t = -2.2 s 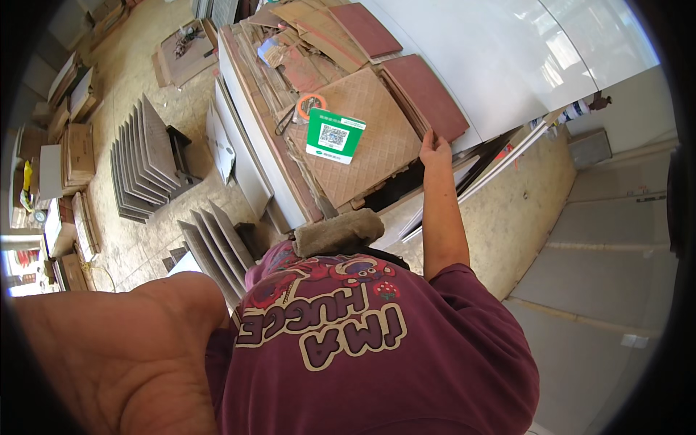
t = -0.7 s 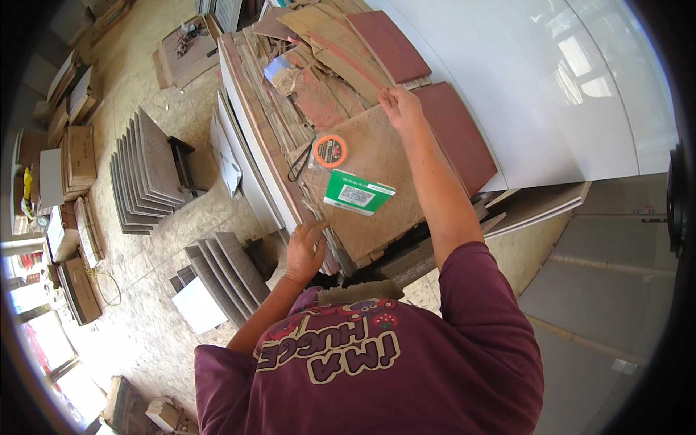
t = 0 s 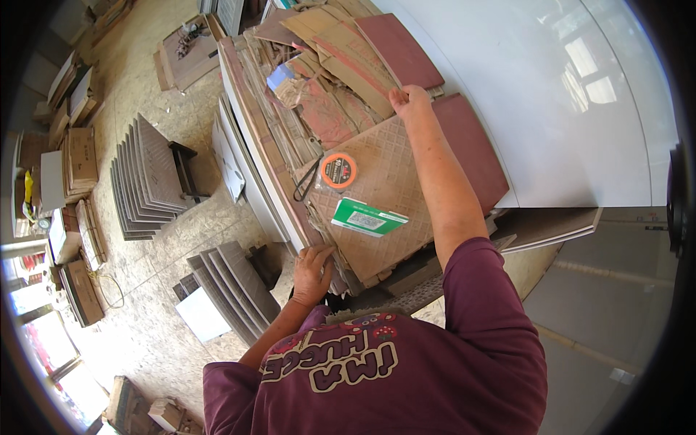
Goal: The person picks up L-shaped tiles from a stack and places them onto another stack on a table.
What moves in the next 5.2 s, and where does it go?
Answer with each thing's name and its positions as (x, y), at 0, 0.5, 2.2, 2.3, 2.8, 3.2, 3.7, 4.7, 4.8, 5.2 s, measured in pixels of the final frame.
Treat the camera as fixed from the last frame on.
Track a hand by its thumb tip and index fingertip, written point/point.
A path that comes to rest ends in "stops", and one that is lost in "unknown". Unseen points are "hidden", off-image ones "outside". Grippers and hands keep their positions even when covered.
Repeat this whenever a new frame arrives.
reddish-brown rectangular tile: (399, 51) (400, 52) (407, 58) (413, 65) (456, 127) (482, 158) (476, 155) (470, 153) (472, 154) (467, 151)
left hand: (328, 262)/(332, 249) (328, 263)/(332, 248) (295, 166)/(296, 150) (317, 158)/(319, 139) (413, 193)/(417, 161) (445, 228)/(454, 197) (450, 244)/(459, 216) (424, 200)/(427, 171) (420, 186)/(422, 158) (416, 124)/(393, 112)
right hand: (405, 87)/(404, 88) (407, 84)/(408, 85) (443, 82)/(446, 87) (455, 95)/(458, 102) (492, 182)/(492, 188) (500, 204)/(499, 209) (486, 203)/(484, 205) (477, 202)/(474, 203) stops

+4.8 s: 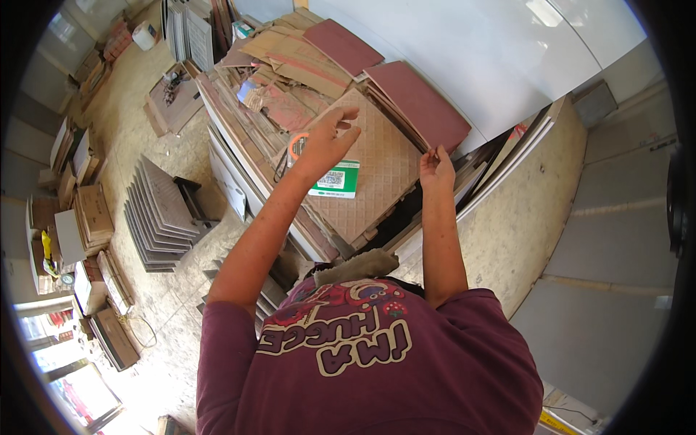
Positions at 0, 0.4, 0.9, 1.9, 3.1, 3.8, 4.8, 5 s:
reddish-brown rectangular tile: (419, 104) (409, 97) (360, 83) (311, 49) (334, 55) (344, 58) stops
reddish-brown rectangular tile: (455, 118) (455, 118) (455, 118) (455, 118) (455, 118) (413, 106) (395, 97) (379, 93)
left hand: (357, 130)/(355, 110) (348, 88)/(336, 89) (294, 86)/(304, 94) (272, 84)/(278, 83) (301, 95)/(295, 93) (328, 94)/(321, 89) (339, 80)/(333, 87) (321, 77)/(326, 84)
right hand: (441, 146)/(439, 148) (438, 141)/(438, 143) (430, 135)/(428, 137) (436, 131)/(421, 126) (442, 156)/(447, 155) (438, 155)/(439, 156) (436, 137)/(436, 138) (433, 134)/(430, 135)

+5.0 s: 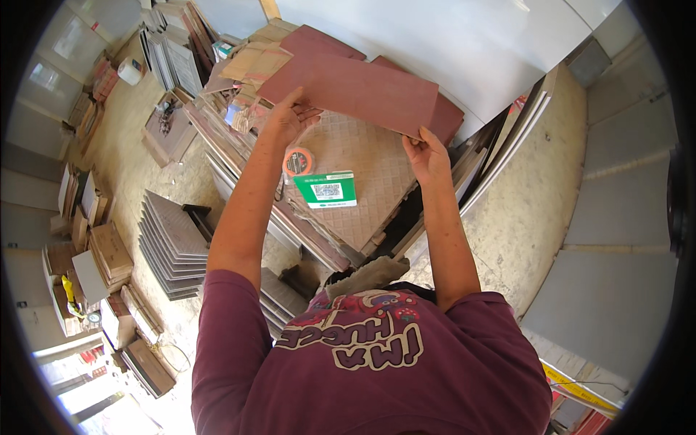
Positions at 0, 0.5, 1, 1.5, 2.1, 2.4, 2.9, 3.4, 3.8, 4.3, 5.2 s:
reddish-brown rectangular tile: (367, 92) (328, 105) (285, 89) (301, 73) (305, 66) (307, 66) (313, 74) stops
reddish-brown rectangular tile: (445, 115) (445, 115) (445, 115) (445, 115) (445, 115) (445, 115) (445, 115) (445, 115) (445, 115) (411, 104) (408, 101)
left hand: (301, 89)/(310, 94) (266, 120)/(276, 114) (255, 115)/(260, 112) (281, 101)/(282, 100) (292, 99)/(292, 104) (292, 102)/(290, 107) (287, 118)/(284, 119) (278, 129)/(275, 128) (276, 134)/(273, 133) (277, 140)/(271, 138) (283, 134)/(280, 132)
right hand: (425, 128)/(423, 130) (419, 125)/(407, 122) (431, 125)/(415, 120) (432, 126)/(417, 122) (432, 127)/(418, 123) (429, 137)/(427, 133) (430, 149)/(444, 145) (430, 146)/(441, 144) (430, 147)/(442, 145) (428, 148)/(433, 144) (427, 137)/(426, 138)

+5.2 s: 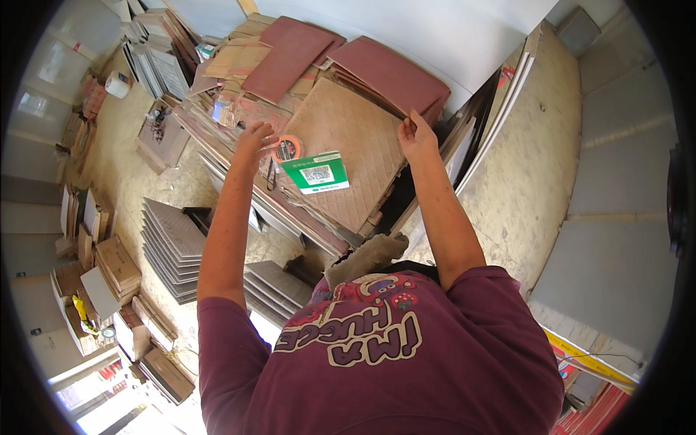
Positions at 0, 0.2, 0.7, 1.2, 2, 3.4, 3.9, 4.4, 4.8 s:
reddish-brown rectangular tile: (387, 76) (388, 75) (364, 67) (317, 92) (265, 72) (284, 59) (286, 54) stops
left hand: (268, 124)/(266, 123) (276, 113)/(275, 112) (275, 78)/(279, 85) (257, 100)/(268, 99) (236, 104)/(237, 100) (272, 88)/(274, 90) (268, 73)/(271, 81) (259, 100)/(259, 104) (262, 107)/(263, 108)
right hand: (414, 112)/(414, 113) (416, 108)/(415, 107) (411, 103)/(409, 102) (396, 104)/(391, 103) (410, 96)/(393, 95) (412, 99)/(398, 98) (417, 120)/(421, 117) (421, 121)/(430, 121) (422, 114)/(420, 116)

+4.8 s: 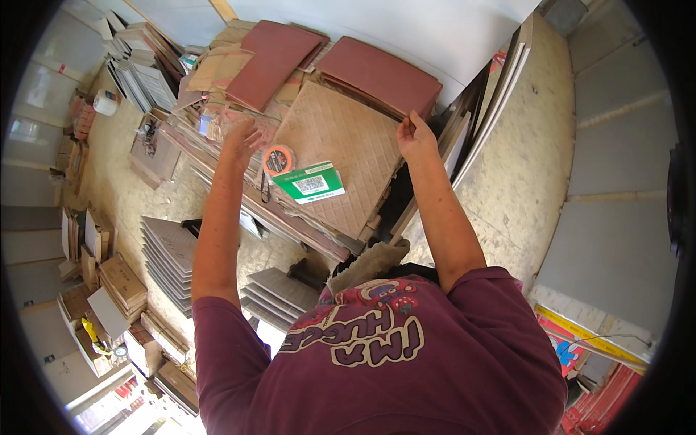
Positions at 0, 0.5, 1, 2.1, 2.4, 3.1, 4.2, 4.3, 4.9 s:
reddish-brown rectangular tile: (380, 76) (370, 69) (317, 88) (259, 74) (269, 65) (274, 63) (275, 57) stops
reddish-brown rectangular tile: hidden hidden (377, 71) (377, 71) (377, 71) (378, 76) (374, 72) (367, 71) (314, 90)
left hand: (249, 118)/(251, 118) (284, 85)/(283, 87) (258, 99)/(268, 98) (240, 100)/(239, 99) (252, 93)/(249, 92) (249, 91)/(243, 93) (288, 87)/(286, 88) (289, 81)/(287, 86) (250, 106)/(258, 99)
right hand: (415, 112)/(413, 113) (416, 103)/(413, 101) (398, 98)/(390, 96) (417, 98)/(404, 98) (419, 105)/(413, 105) (410, 122)/(421, 118) (415, 100)/(408, 100) (414, 99)/(406, 99) (391, 93)/(378, 95)

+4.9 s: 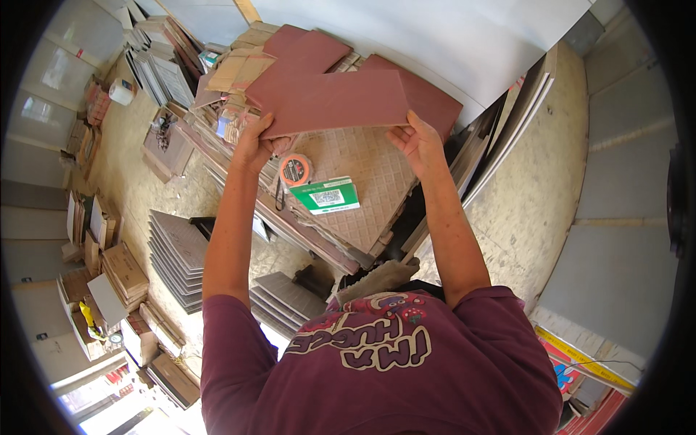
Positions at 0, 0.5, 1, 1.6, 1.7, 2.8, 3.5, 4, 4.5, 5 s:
reddish-brown rectangular tile: (335, 102) (282, 85) (289, 73) (298, 70) stops
reddish-brown rectangular tile: (426, 97) (426, 97) (426, 97) (426, 97) (426, 97) (405, 98) (406, 93) (397, 89) (352, 99) (288, 92)
left hand: (270, 113)/(277, 106) (253, 113)/(258, 108) (267, 103)/(272, 108) (276, 105)/(277, 113) (276, 106)/(277, 112) (275, 110)/(271, 114) (269, 111)/(261, 104) (310, 90)/(307, 94) (292, 102)/(301, 101) (253, 117)/(256, 114)
right hand: (412, 111)/(399, 112) (432, 113)/(418, 111) (434, 118)/(427, 117) (433, 138)/(436, 136) (433, 138)/(438, 135) (434, 142)/(445, 141) (443, 128)/(438, 127) (445, 125)/(439, 123) (426, 114)/(418, 112) (429, 114)/(417, 114)

